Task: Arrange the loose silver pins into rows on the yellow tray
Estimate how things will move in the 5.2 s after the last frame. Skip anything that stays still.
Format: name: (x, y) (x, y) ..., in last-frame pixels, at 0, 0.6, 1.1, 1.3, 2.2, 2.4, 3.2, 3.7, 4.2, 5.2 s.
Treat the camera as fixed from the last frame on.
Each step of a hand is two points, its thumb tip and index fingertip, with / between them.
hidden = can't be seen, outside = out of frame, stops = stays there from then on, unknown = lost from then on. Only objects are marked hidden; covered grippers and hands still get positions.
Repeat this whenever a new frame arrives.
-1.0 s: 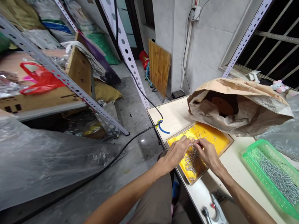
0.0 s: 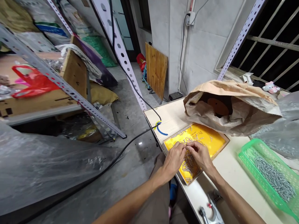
bunch of small silver pins: (188, 161) (189, 158) (191, 162) (190, 158) (190, 154) (188, 155) (186, 159) stops
left hand: (185, 148)/(186, 151) (184, 146)/(186, 151) (185, 147)/(188, 150) (185, 145)/(188, 149) (174, 143)/(181, 135) (172, 143)/(178, 134) (177, 143)/(181, 136) (184, 152)/(182, 156) (168, 149)/(172, 147) (181, 150)/(181, 152)
right hand: (188, 146)/(185, 146) (187, 144)/(187, 145) (188, 142)/(189, 144) (189, 145)/(188, 148) (195, 129)/(189, 126) (190, 134)/(182, 133) (182, 141)/(182, 144) (187, 148)/(188, 154) (174, 139)/(172, 141) (185, 140)/(186, 143)

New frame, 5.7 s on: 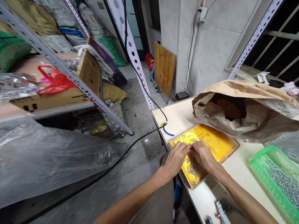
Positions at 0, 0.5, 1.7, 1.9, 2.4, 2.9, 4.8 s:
left hand: (188, 150)/(191, 148) (191, 162)/(191, 161) (179, 144)/(183, 139) (182, 146)/(185, 140) (188, 156)/(189, 158) (191, 159)/(188, 159) unknown
right hand: (192, 149)/(191, 151) (193, 157)/(195, 160) (186, 138)/(183, 139) (186, 143)/(183, 144) (191, 155)/(193, 153) (192, 149)/(190, 150) unknown

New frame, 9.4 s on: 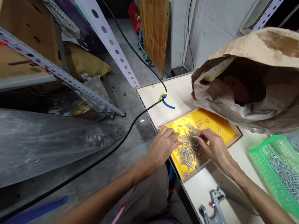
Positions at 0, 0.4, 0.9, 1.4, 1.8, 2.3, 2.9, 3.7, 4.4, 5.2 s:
left hand: (181, 140)/(179, 138) (184, 141)/(187, 132) (183, 140)/(186, 134) (182, 140)/(185, 134) (182, 137)/(186, 131) (191, 146)/(191, 147) (190, 148)/(190, 153) (173, 133)/(172, 137) (177, 138)/(176, 140) (182, 140)/(181, 146)
right hand: (198, 137)/(193, 137) (193, 153)/(185, 150) (203, 129)/(198, 129) (190, 133)/(192, 133) (194, 132)/(192, 134) (194, 145)/(194, 147) (195, 149)/(195, 144) (196, 147)/(193, 148) (191, 155)/(187, 154) (201, 147)/(194, 139)

